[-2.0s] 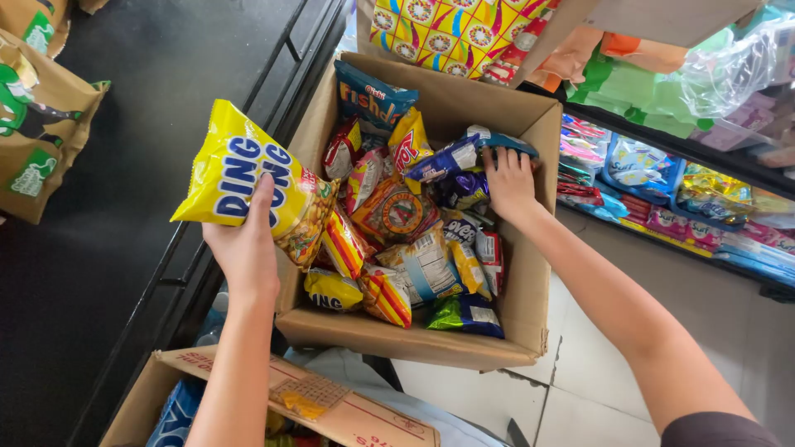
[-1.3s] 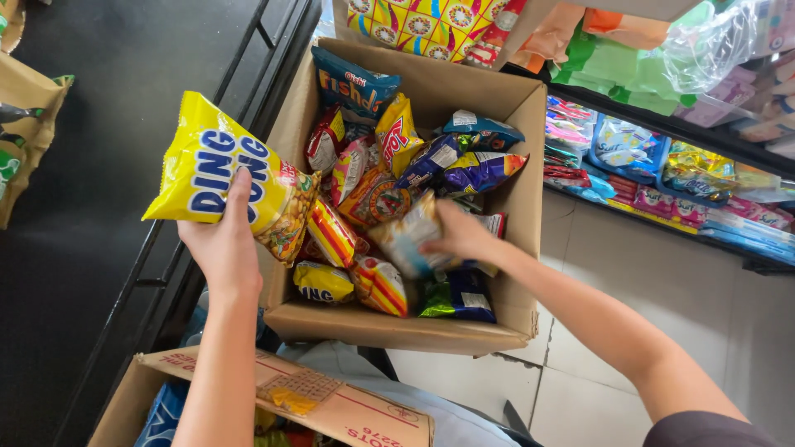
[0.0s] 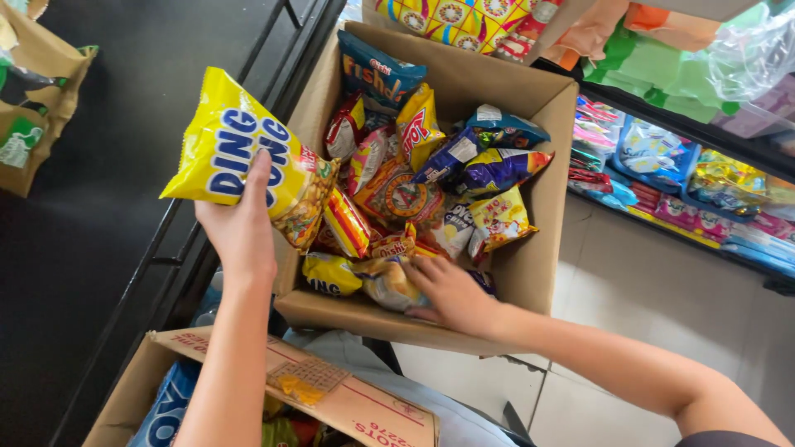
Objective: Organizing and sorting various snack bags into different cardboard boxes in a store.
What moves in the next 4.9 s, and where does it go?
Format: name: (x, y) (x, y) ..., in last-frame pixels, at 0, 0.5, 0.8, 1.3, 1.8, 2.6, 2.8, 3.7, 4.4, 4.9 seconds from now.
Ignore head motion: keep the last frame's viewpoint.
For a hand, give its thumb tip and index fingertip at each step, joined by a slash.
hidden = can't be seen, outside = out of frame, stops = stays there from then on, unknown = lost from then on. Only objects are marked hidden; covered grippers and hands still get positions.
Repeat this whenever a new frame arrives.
yellow Ding Dong mixed nuts bag: (253, 159) (248, 165) (248, 163) (238, 169) (249, 160) (364, 241) (328, 223) (235, 198) (230, 190) (232, 191)
yellow Ding Dong mixed nuts bag: (330, 274) (330, 274) (330, 274) (309, 280) (391, 167) (363, 151) (323, 132) (218, 108) (214, 102) (218, 97)
red Ding Dong snack bag: (344, 127) (344, 127) (344, 127) (344, 127) (344, 127) (344, 127) (355, 129) (428, 143) (515, 155) (563, 140)
blue and yellow Sweet Corn bag: (395, 283) (373, 296) stops
striped Oishi prawn crackers bag: (347, 223) (342, 232) (360, 214) (387, 237) stops
left hand: (264, 158)/(239, 143) (261, 164)/(238, 149) (259, 162)/(236, 147) (253, 164)/(226, 149) (245, 166)/(238, 146) (351, 250)/(363, 209) (329, 233)/(333, 200) (199, 203)/(214, 165) (196, 199)/(211, 162) (198, 200)/(212, 155)
right hand: (408, 314)/(404, 264) (356, 258)/(375, 199) (377, 226)/(370, 190) (331, 305)/(323, 270) (417, 149)/(411, 136) (392, 118)/(382, 126) (375, 93)/(350, 117) (458, 98)/(458, 110) (531, 131)/(496, 120) (601, 124)/(577, 112)

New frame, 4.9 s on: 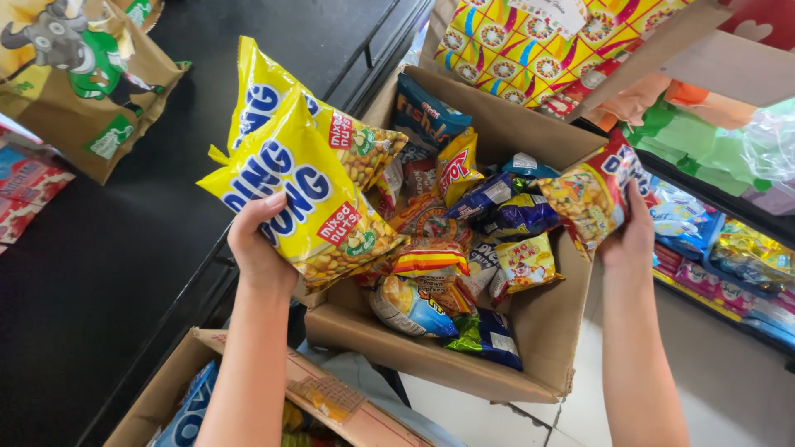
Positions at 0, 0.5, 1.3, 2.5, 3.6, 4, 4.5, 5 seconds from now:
yellow Ding Dong mixed nuts bag: (302, 199) (330, 225) outside outside hidden hidden hidden hidden
yellow Ding Dong mixed nuts bag: (311, 118) (335, 137) outside outside hidden hidden hidden hidden
red Ding Dong snack bag: (596, 192) (636, 233) (558, 197) outside outside hidden hidden hidden
blue and yellow Sweet Corn bag: (411, 308) (411, 308) (411, 308) (411, 308) (411, 308) (411, 308) (403, 293) (389, 187)
striped Oishi prawn crackers bag: (429, 260) (429, 260) (429, 260) (429, 260) (429, 260) (429, 260) (486, 208) (519, 207)
left hand: (275, 202)/(290, 166) (326, 227)/(331, 190) outside outside outside (356, 351)/(351, 339) (375, 274)/(383, 261) (366, 197)/(378, 195)
right hand: (635, 181)/(611, 168) (675, 226)/(651, 209) (646, 173)/(625, 154) outside outside (435, 268)/(433, 225) (520, 233)/(500, 201) (545, 247)/(534, 213)

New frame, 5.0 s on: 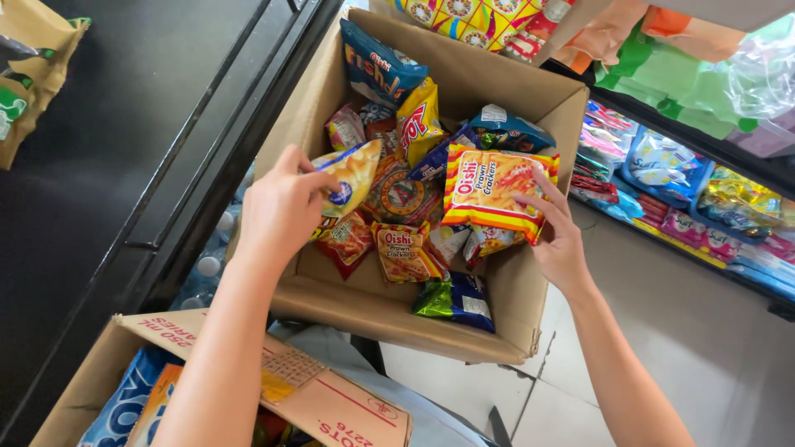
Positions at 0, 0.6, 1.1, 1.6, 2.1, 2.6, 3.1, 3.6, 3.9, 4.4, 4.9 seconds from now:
blue and yellow Sweet Corn bag: (344, 180) (322, 154) (352, 253) (351, 298) (333, 291) (323, 287) (323, 286) (326, 286) (330, 287) (360, 273) (368, 242)
striped Oishi prawn crackers bag: (499, 190) (547, 171) (393, 285) (392, 294) stops
yellow Tomi snack bag: (419, 120) (419, 120) (419, 120) (419, 126) (412, 251) (422, 261) stops
dark blue and green snack bag: (441, 156) (441, 156) (441, 156) (429, 170) (468, 272) (475, 299) stops
purple and yellow snack bag: (464, 137) (464, 137) (464, 137) (464, 137) (464, 137) (464, 137) (464, 137) (464, 137) (464, 137) (496, 150) (486, 160)
teal Oishi Fishda bag: (511, 129) (511, 129) (511, 129) (511, 129) (511, 129) (511, 129) (511, 129) (511, 129) (511, 129) (524, 131) (475, 126)
clear and orange mixed nuts bag: (401, 192) (401, 192) (401, 192) (401, 192) (401, 192) (387, 187) (464, 168) (572, 109) (453, 158) (407, 191) (407, 191)
left hand: (319, 192)/(334, 189) (260, 141)/(274, 153) (344, 205)/(343, 208) (401, 285)/(409, 254) (381, 274)/(397, 226) (384, 298)/(389, 277) (383, 296)/(387, 274) (388, 296)/(391, 275) (389, 296)/(393, 274) (387, 257)/(386, 234) (422, 229)/(386, 134)
right hand: (528, 234)/(515, 199) (578, 197)/(588, 182) (418, 300)/(412, 281) (437, 161)/(433, 137) (420, 300)/(408, 287) (385, 204)/(408, 149) (473, 187)/(497, 151) (591, 117)/(593, 100) (468, 170)/(490, 145) (486, 184)/(512, 117) (439, 215)/(463, 161)

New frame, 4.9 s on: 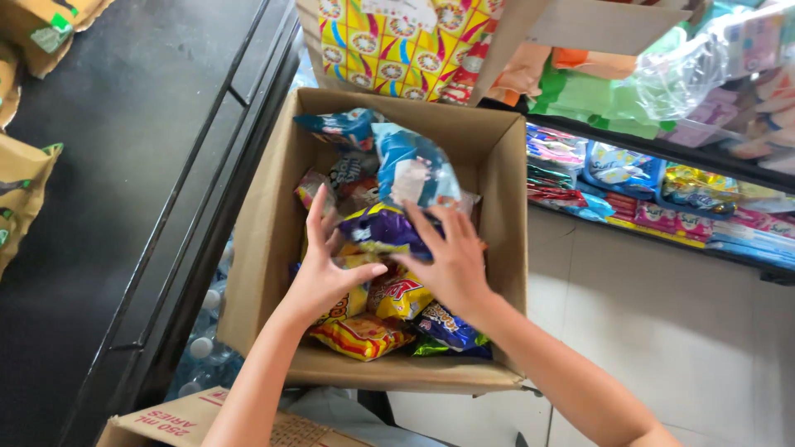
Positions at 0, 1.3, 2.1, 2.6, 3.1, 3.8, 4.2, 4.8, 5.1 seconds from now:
purple and yellow snack bag: (388, 230) (251, 182) (413, 256) (348, 280) stops
teal Oishi Fishda bag: (415, 168) (516, 142) (366, 329) stops
left hand: (384, 272)/(333, 192) (232, 204)/(211, 196) outside/(64, 404) outside outside outside outside unknown
right hand: (399, 255)/(408, 204) (559, 127)/(560, 131) (436, 244)/(425, 231) outside outside outside outside outside unknown

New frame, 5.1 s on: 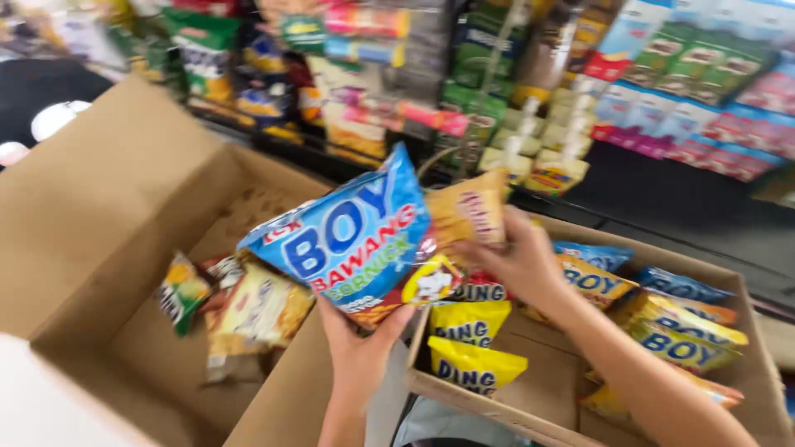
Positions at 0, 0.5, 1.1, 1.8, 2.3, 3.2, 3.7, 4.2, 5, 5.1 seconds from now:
blue Boy Bawang adobo cornick bag: (358, 242) (368, 263) (768, 360) (782, 321) (693, 160) (638, 143) (687, 161) (762, 188) outside outside
tan Potato Fries bag: (468, 211) (290, 276) stops
orange-red Boy Bawang chili cheese bag: (590, 283) (590, 283) (610, 325) (618, 298) (630, 211) (623, 186) (694, 166) (588, 169) (608, 176) (628, 182)
left hand: (406, 307)/(345, 264) (390, 315)/(354, 280) (610, 374)/(628, 319) (600, 302)/(612, 264) (626, 215)/(639, 171) (619, 177)/(640, 152) (675, 153)/(695, 115) (639, 116)/(712, 106) (671, 155)/(733, 153) (694, 153)/(755, 172)
right hand: (457, 247)/(467, 225) (420, 260)/(397, 251) (752, 393)/(749, 364) (769, 356)/(754, 329) (675, 185)/(679, 173) (642, 198)/(636, 185) (647, 182)/(632, 172) (760, 198)/(729, 184) outside outside

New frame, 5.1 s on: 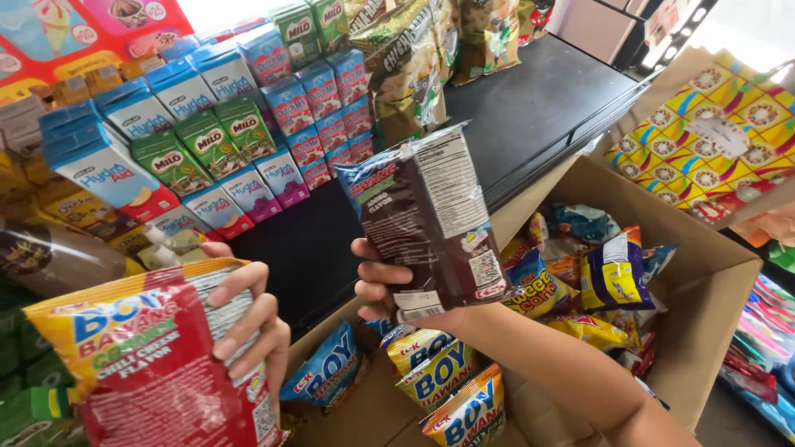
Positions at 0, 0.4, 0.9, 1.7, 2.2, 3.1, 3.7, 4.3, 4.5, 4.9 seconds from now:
blue Boy Bawang adobo cornick bag: (422, 226) (445, 214) (459, 211) (473, 215) (476, 200) (458, 340) (466, 340) (469, 345) (469, 336) (414, 166)
orange-red Boy Bawang chili cheese bag: (161, 366) (408, 407) (450, 404) (460, 396) (388, 300) (257, 328) (261, 324) (258, 322) (259, 319) (184, 297)
left hand: (164, 303)/(219, 282) (382, 362)/(422, 324) (432, 383)/(450, 309) (442, 393)/(464, 315) (328, 282)/(334, 236) (201, 249)/(239, 206) (189, 269)/(243, 202) (178, 257)/(240, 204) (188, 253)/(242, 203) (29, 290)/(51, 227)
right hand: (399, 235)/(358, 249) (417, 223)/(374, 234) (432, 227)/(403, 231) (441, 236)/(421, 237) (432, 206)/(419, 203) (426, 320)/(319, 399) (390, 313)/(315, 403) (392, 313)/(315, 403) (392, 306)/(318, 398) (405, 189)/(371, 187)

